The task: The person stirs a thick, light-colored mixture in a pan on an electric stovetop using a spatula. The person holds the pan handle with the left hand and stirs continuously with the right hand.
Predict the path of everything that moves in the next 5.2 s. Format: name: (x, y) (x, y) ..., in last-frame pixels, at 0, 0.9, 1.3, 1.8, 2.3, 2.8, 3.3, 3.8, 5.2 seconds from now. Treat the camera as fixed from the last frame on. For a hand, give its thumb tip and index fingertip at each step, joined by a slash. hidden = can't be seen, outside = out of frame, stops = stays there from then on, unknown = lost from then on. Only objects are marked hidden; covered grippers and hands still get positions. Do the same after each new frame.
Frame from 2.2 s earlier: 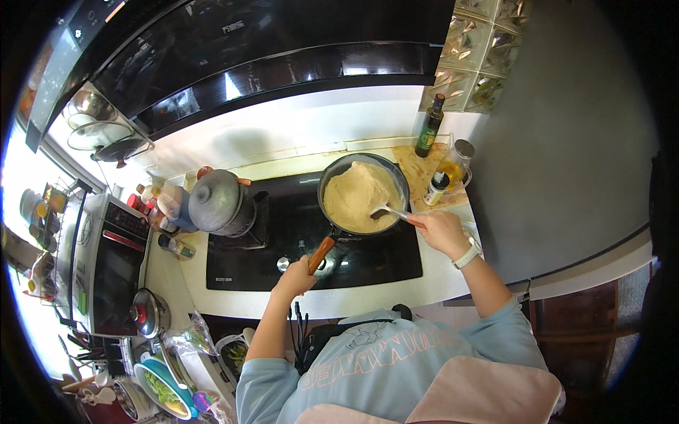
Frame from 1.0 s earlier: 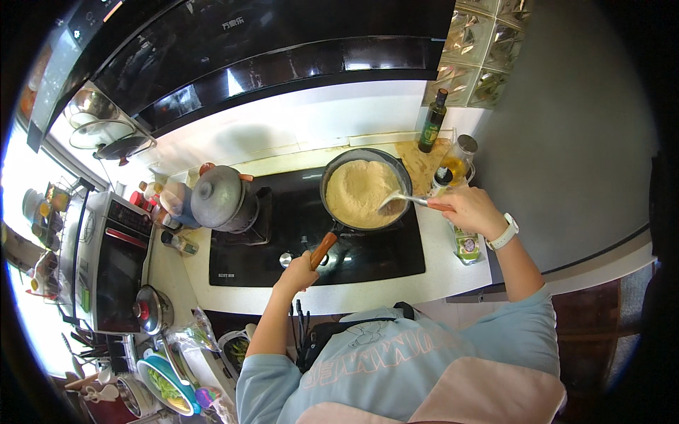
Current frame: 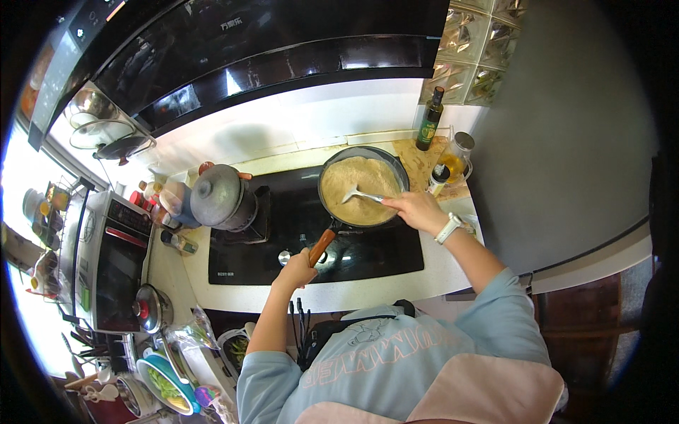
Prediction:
metal spatula with wooden handle: (372, 197) (397, 165) (408, 193) (381, 197) (387, 190) (389, 166) (409, 196) (380, 208) (366, 181)
right hand: (399, 208)/(385, 203) (401, 157)/(409, 155) (416, 185)/(421, 195) (389, 201)/(384, 197) (420, 198)/(401, 192) (402, 171)/(403, 170) (419, 191)/(425, 194) (389, 210)/(383, 206) (392, 187)/(375, 181)

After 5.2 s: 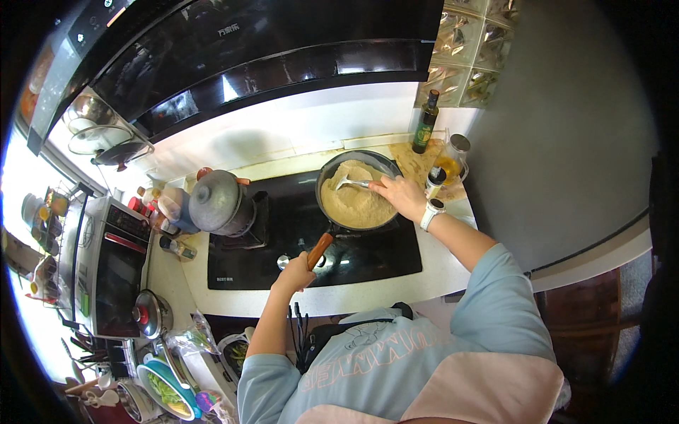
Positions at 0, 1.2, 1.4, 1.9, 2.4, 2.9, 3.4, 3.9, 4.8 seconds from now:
metal spatula with wooden handle: (363, 184) (366, 193) (361, 204) (407, 191) (395, 204) (364, 191) (395, 212) (384, 184) (410, 192)
right hand: (389, 190)/(372, 184) (398, 207)/(379, 200) (389, 212)/(370, 208) (442, 197)/(426, 195) (422, 216)/(407, 208) (390, 208)/(371, 195) (430, 223)/(411, 219) (414, 196)/(400, 188) (421, 185)/(426, 191)

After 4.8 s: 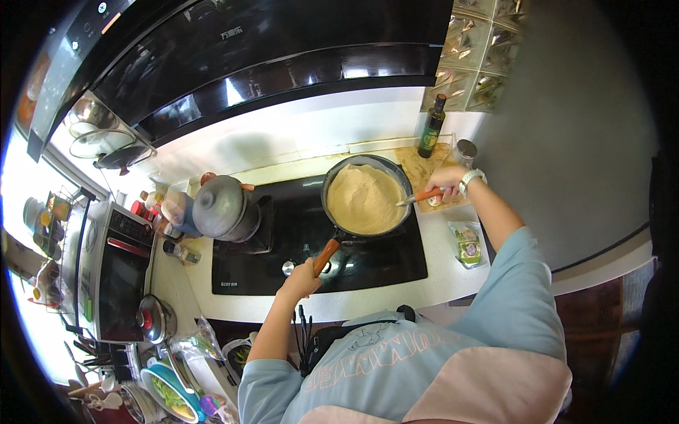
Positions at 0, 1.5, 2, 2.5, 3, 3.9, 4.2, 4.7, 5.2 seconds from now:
metal spatula with wooden handle: (416, 198) (391, 174) (409, 188) (396, 211) (382, 212) (395, 197) (394, 167) (413, 197) (387, 217)
right hand: (427, 191)/(432, 196) (423, 187)/(402, 176) (421, 181)/(426, 181) (407, 212)/(408, 215) (389, 217)/(384, 210) (429, 203)/(410, 202) (417, 178)/(411, 173) (424, 194)/(427, 190) (396, 222)/(392, 214)

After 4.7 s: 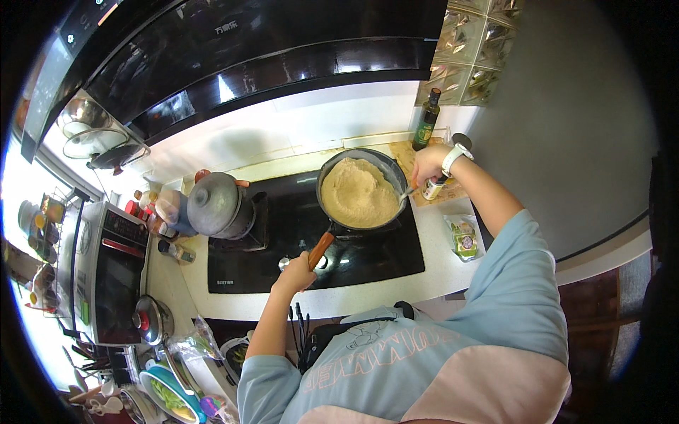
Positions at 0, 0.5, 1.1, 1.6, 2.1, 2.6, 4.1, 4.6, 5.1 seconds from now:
metal spatula with wooden handle: (408, 191) (383, 212) (381, 208) (381, 192) (395, 172) (395, 208) (382, 201) (369, 188) (395, 203)
right hand: (420, 188)/(423, 184) (393, 216)/(388, 208) (393, 214)/(388, 206) (409, 206)/(396, 200) (411, 178)/(414, 178) (407, 207)/(400, 206) (405, 218)/(397, 216) (385, 206)/(380, 191) (418, 223)/(413, 206)

